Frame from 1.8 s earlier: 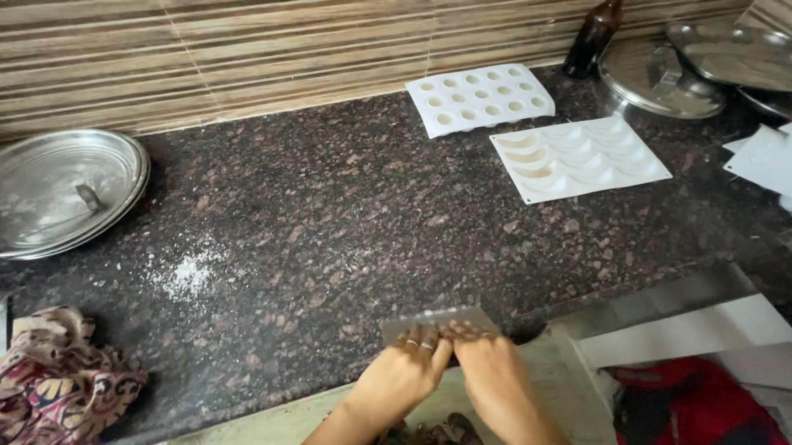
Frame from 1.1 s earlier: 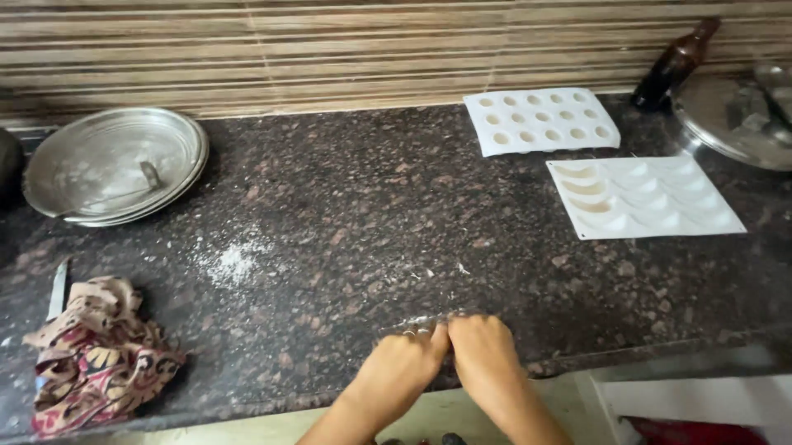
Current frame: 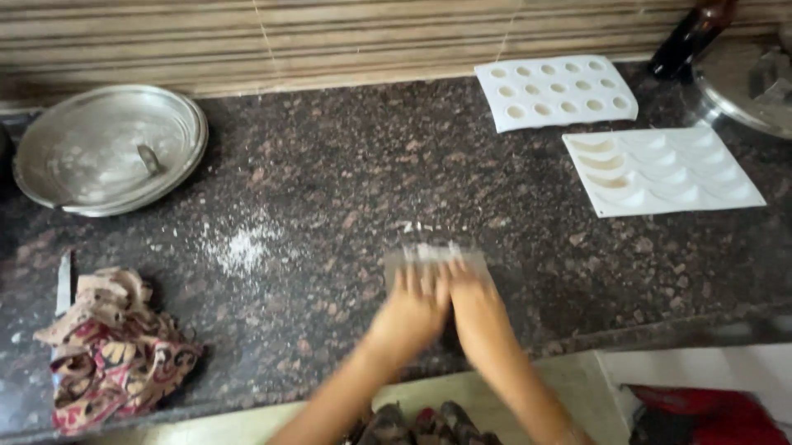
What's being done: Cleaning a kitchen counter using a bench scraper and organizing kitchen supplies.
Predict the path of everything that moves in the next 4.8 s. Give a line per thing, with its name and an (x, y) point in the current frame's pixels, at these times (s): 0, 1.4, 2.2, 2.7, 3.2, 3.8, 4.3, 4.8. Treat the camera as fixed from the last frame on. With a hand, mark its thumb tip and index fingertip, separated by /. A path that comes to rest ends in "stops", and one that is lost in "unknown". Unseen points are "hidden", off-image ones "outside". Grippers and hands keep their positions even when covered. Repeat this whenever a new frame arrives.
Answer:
metal bench scraper with dark handle: (436, 272) (484, 321) (403, 279) (376, 279) (389, 228) (413, 226) (502, 256) (622, 292)
left hand: (436, 304)/(440, 270) (502, 342)/(496, 308) (401, 309)/(400, 266) (378, 312)/(379, 270) (389, 252)/(394, 219) (414, 243)/(418, 215) (509, 279)/(514, 244) (624, 314)/(623, 273)
right hand: (458, 287)/(447, 266) (517, 333)/(504, 319) (421, 290)/(409, 266) (395, 289)/(386, 264) (403, 243)/(399, 220) (431, 237)/(425, 216) (527, 274)/(517, 250) (651, 301)/(633, 274)

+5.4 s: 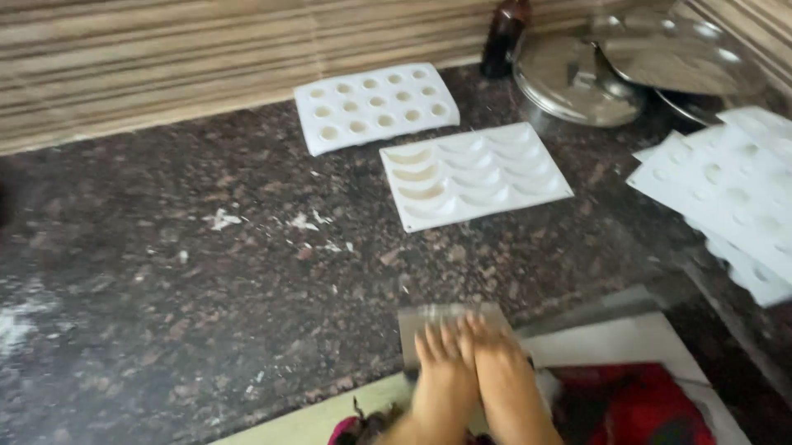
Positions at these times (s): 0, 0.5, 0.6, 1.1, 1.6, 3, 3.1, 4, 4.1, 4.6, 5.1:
metal bench scraper with dark handle: (455, 339) (494, 306) (493, 264) (517, 240) (521, 250) (482, 282) (474, 274) (458, 305) stops
white silicone mold with crescent cavities: (474, 174) (474, 174) (474, 174) (474, 174) (474, 174) (474, 174) (474, 174) (488, 187) (487, 189) (495, 184) (532, 174)
left hand: (462, 360)/(456, 321) (499, 330)/(507, 291) (501, 289)/(499, 255) (514, 268)/(517, 226) (537, 278)/(519, 237) (488, 306)/(471, 274) (483, 293)/(469, 261) (406, 214)/(397, 205) (402, 201)/(397, 201) (410, 188)/(406, 189) (442, 163)/(438, 164)
right hand: (476, 349)/(467, 321) (514, 317)/(500, 291) (518, 282)/(507, 258) (539, 249)/(524, 226) (544, 242)/(520, 228) (509, 272)/(482, 258) (508, 265)/(477, 253) (571, 166)/(569, 163) (568, 166)/(566, 165) (572, 169)/(570, 166) (611, 175)/(611, 174)

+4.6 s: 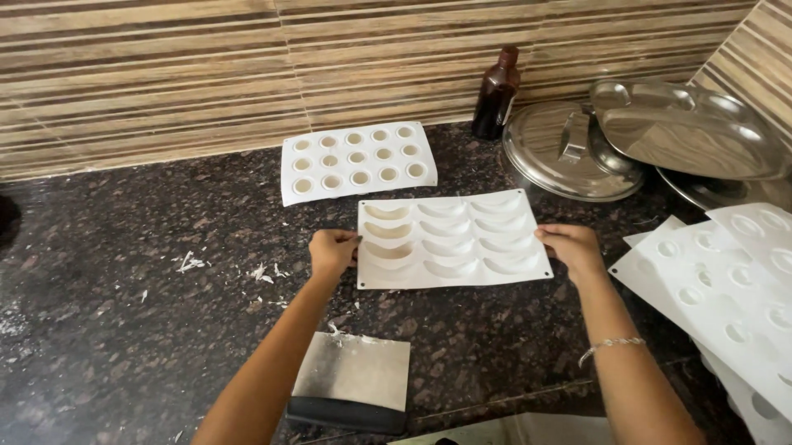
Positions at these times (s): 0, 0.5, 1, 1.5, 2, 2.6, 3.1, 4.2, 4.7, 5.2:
metal bench scraper with dark handle: (353, 381) (353, 381) (353, 381) (353, 381) (353, 381) (358, 364) (420, 343) (455, 299) (445, 305) (432, 320)
white silicone mold with crescent cavities: (450, 240) (487, 235) (506, 239) (542, 251) (544, 261) stops
left hand: (357, 237)/(356, 236) (398, 213)/(395, 213) (425, 198)/(425, 195) (474, 182)/(472, 181) (486, 180)/(486, 181) (334, 391)/(344, 354) (404, 395)/(412, 359) (457, 334)/(459, 294) (448, 346)/(450, 305) (433, 355)/(434, 321)
right hand: (535, 233)/(536, 229) (576, 246)/(579, 243) (604, 274)/(605, 286) (626, 317)/(623, 330) (612, 335)/(619, 346) (358, 430)/(358, 378) (461, 383)/(447, 349) (505, 315)/(465, 289) (485, 318)/(456, 298) (462, 331)/(446, 311)

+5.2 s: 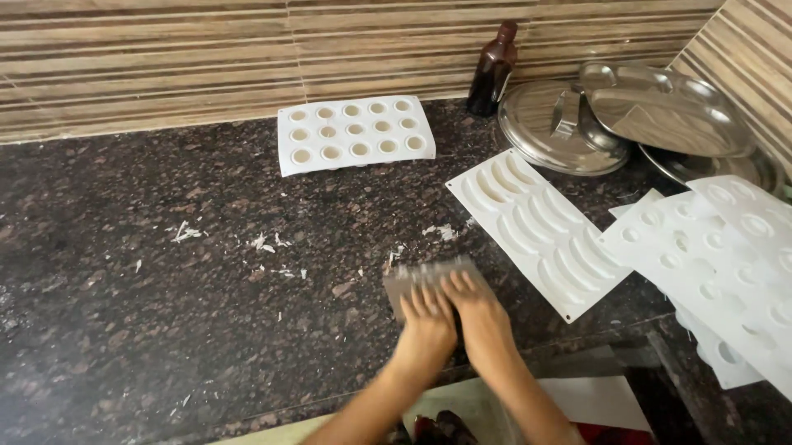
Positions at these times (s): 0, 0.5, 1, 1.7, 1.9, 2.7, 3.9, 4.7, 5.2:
metal bench scraper with dark handle: (436, 290) (420, 321) (422, 348) (383, 353) (368, 291) (483, 295) (430, 261) (441, 286) (470, 219)
left hand: (439, 321)/(440, 290) (415, 346)/(413, 312) (417, 379)/(413, 339) (378, 375)/(365, 340) (366, 323)/(357, 283) (480, 332)/(498, 293) (431, 306)/(433, 245) (454, 328)/(439, 275) (307, 345)/(301, 310)
right hand: (466, 299)/(451, 280) (433, 334)/(428, 310) (450, 361)/(439, 338) (397, 360)/(388, 335) (379, 299)/(373, 279) (512, 306)/(515, 314) (442, 243)/(457, 254) (464, 275)/(480, 268) (463, 200)/(471, 182)

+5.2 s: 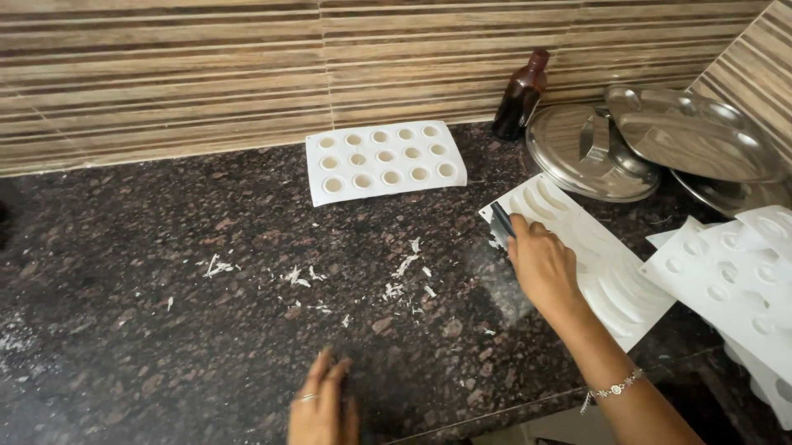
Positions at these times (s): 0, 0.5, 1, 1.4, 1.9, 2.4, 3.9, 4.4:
metal bench scraper with dark handle: (507, 253) (404, 260) (412, 260) (472, 250) (471, 257) (455, 254) (550, 312) (493, 277)
left hand: (349, 400)/(342, 361) (286, 414)/(276, 391) (285, 420)/(282, 391) (278, 420)/(267, 388) (281, 419)/(260, 389) (288, 410)/(267, 391) (278, 412)/(255, 387) (279, 415)/(257, 388)
right hand: (510, 241)/(517, 221) (410, 252)/(416, 243) (406, 242)/(417, 231) (466, 231)/(475, 222) (467, 236)/(477, 225) (461, 231)/(470, 222) (545, 285)/(560, 278) (493, 261)/(504, 260)

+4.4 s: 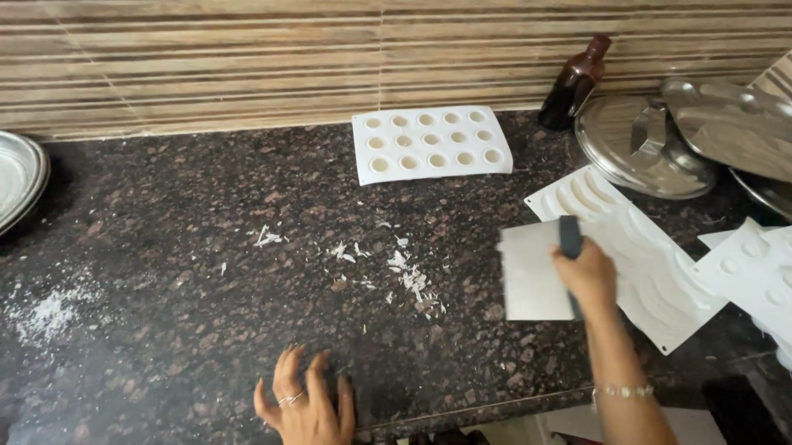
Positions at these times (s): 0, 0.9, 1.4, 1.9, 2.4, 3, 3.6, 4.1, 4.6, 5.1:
metal bench scraper with dark handle: (542, 269) (535, 226) (497, 211) (451, 210) (428, 220) (454, 214) (420, 249) (503, 297) (456, 299) (372, 269)
left hand: (338, 386)/(319, 359) (342, 384)/(320, 361) (346, 385)/(322, 357) (344, 380)/(319, 357) (347, 378)/(321, 352) (348, 379)/(320, 352) (344, 389)/(317, 359) (318, 390)/(302, 358) (312, 403)/(305, 359) (312, 402)/(292, 348)
right hand: (545, 253)/(555, 253) (538, 205)/(557, 208) (502, 191)/(512, 191) (455, 187)/(469, 183) (427, 194)/(443, 185) (447, 196)/(456, 185) (423, 225)/(436, 215) (507, 280)/(527, 274) (461, 278)/(475, 276) (377, 247)/(392, 245)

